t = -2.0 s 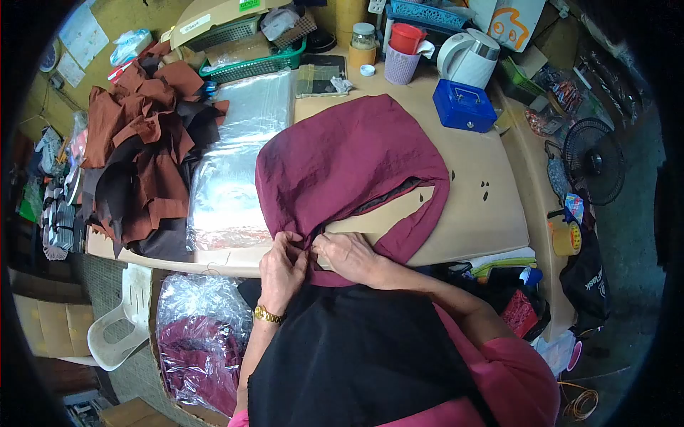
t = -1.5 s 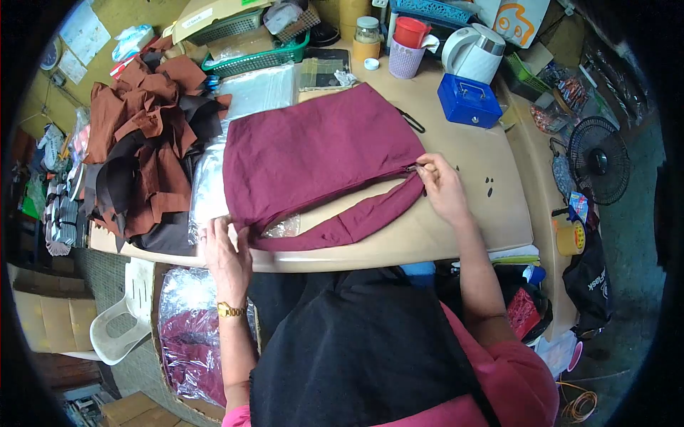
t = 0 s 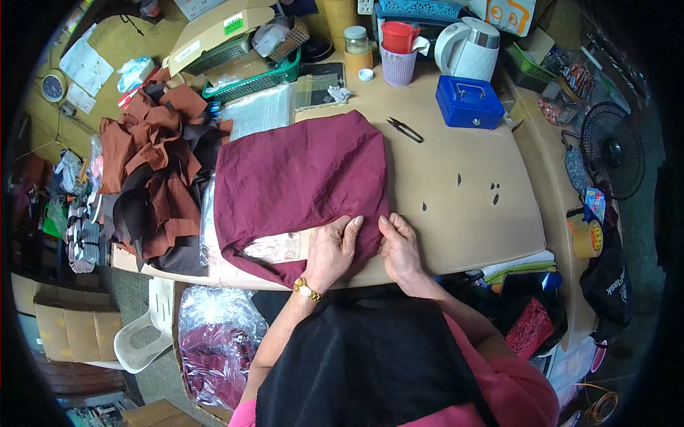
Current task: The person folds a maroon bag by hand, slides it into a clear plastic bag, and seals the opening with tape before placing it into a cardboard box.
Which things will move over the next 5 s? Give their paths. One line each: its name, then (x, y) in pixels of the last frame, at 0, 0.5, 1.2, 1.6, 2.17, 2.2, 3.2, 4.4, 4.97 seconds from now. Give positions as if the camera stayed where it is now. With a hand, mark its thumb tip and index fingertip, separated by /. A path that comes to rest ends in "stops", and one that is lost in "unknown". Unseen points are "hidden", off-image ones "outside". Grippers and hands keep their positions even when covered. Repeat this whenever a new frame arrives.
maroon shoulder bag: (301, 176) (297, 181) (294, 180) (296, 178) (295, 181) (296, 181) (293, 165) (301, 170) (300, 173)
left hand: (358, 215)/(349, 229) (375, 249)/(354, 239) (345, 201)/(339, 218) (342, 200)/(350, 217) (361, 213)/(349, 223) (363, 214)/(349, 225) (338, 249)/(320, 234) (355, 235)/(336, 230) (353, 202)/(340, 195)
right hand: (382, 212)/(386, 227) (376, 196)/(380, 210) (398, 198)/(391, 212) (374, 211)/(366, 217) (373, 225)/(377, 231) (375, 225)/(378, 230) (380, 135)/(372, 139) (378, 168)/(376, 173) (369, 182)/(358, 181)

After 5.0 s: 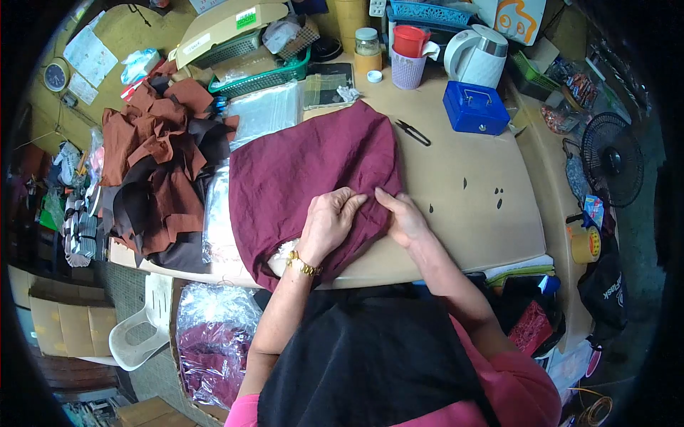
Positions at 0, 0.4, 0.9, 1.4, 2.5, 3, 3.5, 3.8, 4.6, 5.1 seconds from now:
maroon shoulder bag: (312, 171) (308, 169) (309, 167) (298, 169) (265, 177) (265, 177) (275, 177) (321, 195) (337, 201) (333, 187)
left hand: (366, 201)/(352, 194) (328, 233)/(316, 241) (341, 224)/(332, 231) (342, 232)/(332, 227) (282, 247)/(296, 247) (279, 250)/(288, 244) (234, 262)/(253, 246) (231, 273)/(256, 278) (257, 167)/(258, 178) (337, 218)/(323, 183)
right hand: (381, 183)/(368, 181) (384, 158)/(374, 156) (351, 220)/(346, 209) (335, 244)/(336, 222) (277, 239)/(284, 232) (262, 236)/(271, 228) (350, 208)/(363, 206) (399, 236)/(400, 230) (402, 126)/(404, 130) (416, 132)/(419, 122)

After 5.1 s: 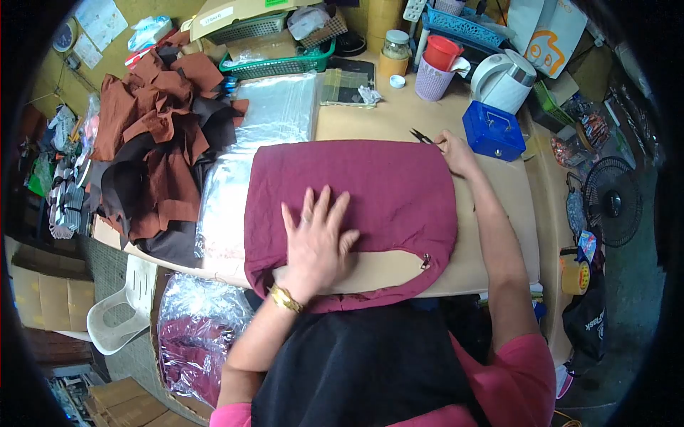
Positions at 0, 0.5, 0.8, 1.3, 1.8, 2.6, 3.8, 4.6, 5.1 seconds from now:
maroon shoulder bag: (353, 197) (349, 190) (339, 185) (343, 194) (342, 193) (340, 198) (356, 199) (358, 183) (371, 180)
small white cloth: (369, 95) (371, 95) (349, 206) (351, 241) (338, 239) (363, 244) (353, 248) (367, 224) (349, 212)
left hand: (353, 231)/(343, 192) (336, 220)/(329, 186) (337, 226)/(333, 196) (330, 236)/(328, 207) (330, 236)/(328, 208) (325, 243)/(325, 215) (342, 232)/(327, 226) (294, 245)/(289, 244) (312, 259)/(310, 235)
right hand: (435, 148)/(438, 137) (371, 94)/(370, 91) (354, 201)/(349, 198) (361, 244)/(354, 244) (342, 240)/(342, 238) (369, 244)/(367, 242) (359, 242)/(356, 244) (371, 223)/(371, 221) (360, 211)/(356, 209)

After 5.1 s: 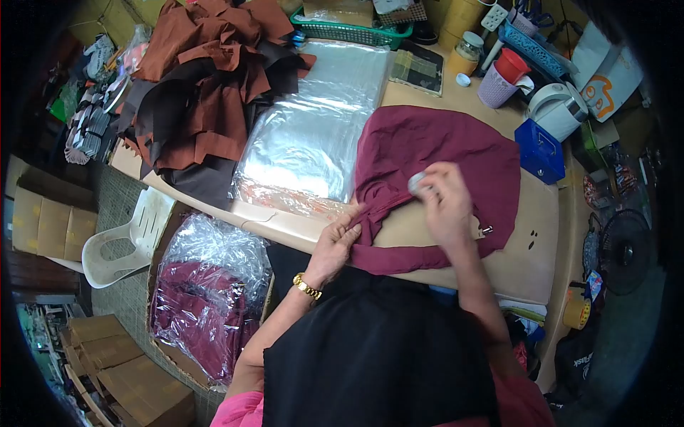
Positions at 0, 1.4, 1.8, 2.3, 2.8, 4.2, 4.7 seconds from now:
maroon shoulder bag: (438, 160) (440, 167) (441, 168) (427, 144) (399, 114) (391, 128) (386, 129)
small white cloth: (417, 184) (361, 209) (396, 201) (437, 191) (425, 152) (417, 215) (436, 204)
left hand: (362, 224)/(363, 200) (360, 232)/(365, 212) (349, 225)/(354, 200) (423, 277)/(415, 272) (421, 228)/(418, 220) (407, 232)/(410, 206) (396, 229)/(402, 196)
right hand: (427, 185)/(425, 182) (370, 207)/(372, 207) (393, 230)/(392, 229) (422, 189)/(431, 185) (406, 141)/(410, 144) (412, 215)/(416, 210) (435, 197)/(435, 193)

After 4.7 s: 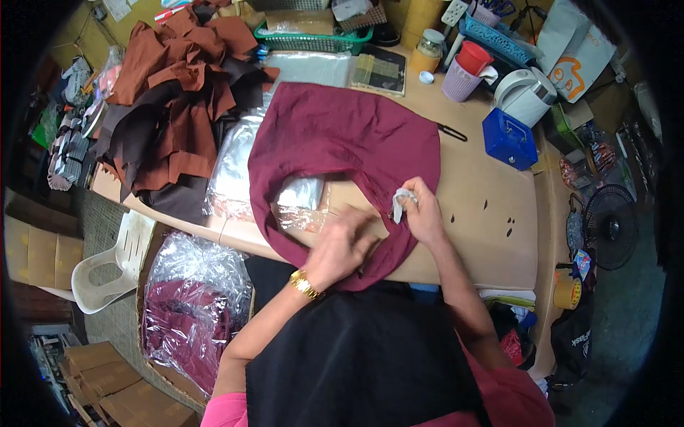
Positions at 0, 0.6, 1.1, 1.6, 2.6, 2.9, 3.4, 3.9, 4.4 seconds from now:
maroon shoulder bag: (347, 133) (360, 187) (430, 15) (379, 179) (382, 199) (385, 199) (384, 197) (384, 188) (391, 206)
small white cloth: (402, 202) (437, 129) (443, 123) stops
left hand: (363, 230)/(366, 197) (282, 164)/(264, 144) (185, 49)/(189, 36) (293, 222)/(276, 198) (308, 233)/(317, 203) (301, 229)/(298, 217) (287, 232)/(287, 226) (294, 215)/(270, 184) (286, 229)/(271, 201)
right hand: (402, 195)/(401, 191) (449, 119)/(452, 107) (582, 103)/(585, 98) (456, 237)/(471, 211) (456, 238)/(460, 226) (464, 242)/(466, 238) (472, 237)/(477, 235) (469, 220)/(484, 211) (477, 236)/(495, 218)

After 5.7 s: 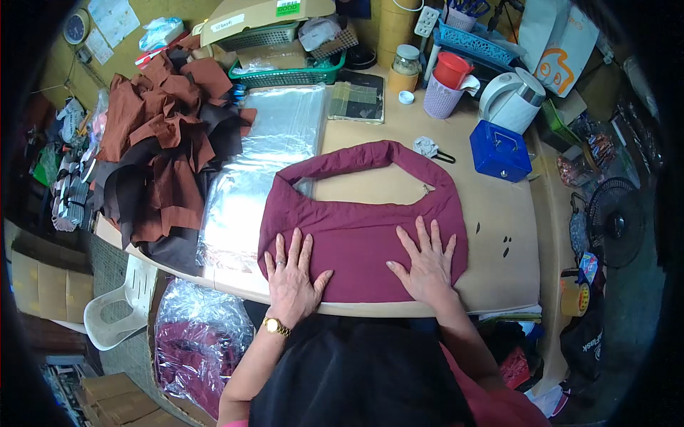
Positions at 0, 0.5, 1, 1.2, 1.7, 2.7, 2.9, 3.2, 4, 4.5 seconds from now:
small white cloth: (425, 146) (425, 146) (425, 146) (425, 146) (425, 146) (415, 140) (414, 99) (402, 96) stops
black thread snips: (444, 157) (444, 157) (444, 157) (444, 157) (444, 157) (444, 157) (444, 157) (444, 157) (429, 140) (395, 110)
left hand: (327, 269)/(307, 233) (271, 176)/(293, 177) (283, 180)/(301, 183) (385, 255)/(385, 223) (327, 227)/(324, 197) (352, 313)/(363, 261) (343, 297)/(361, 260) (330, 286)/(361, 260) (331, 283)/(361, 258) (371, 292)/(373, 245)
right hand: (391, 260)/(402, 226) (453, 170)/(413, 172) (471, 175)/(421, 170) (447, 176)/(412, 175) (400, 236)/(416, 201) (421, 132)/(421, 129) (413, 96)/(409, 93) (409, 89)/(406, 88) (433, 149)/(440, 142) (356, 142)/(362, 125)

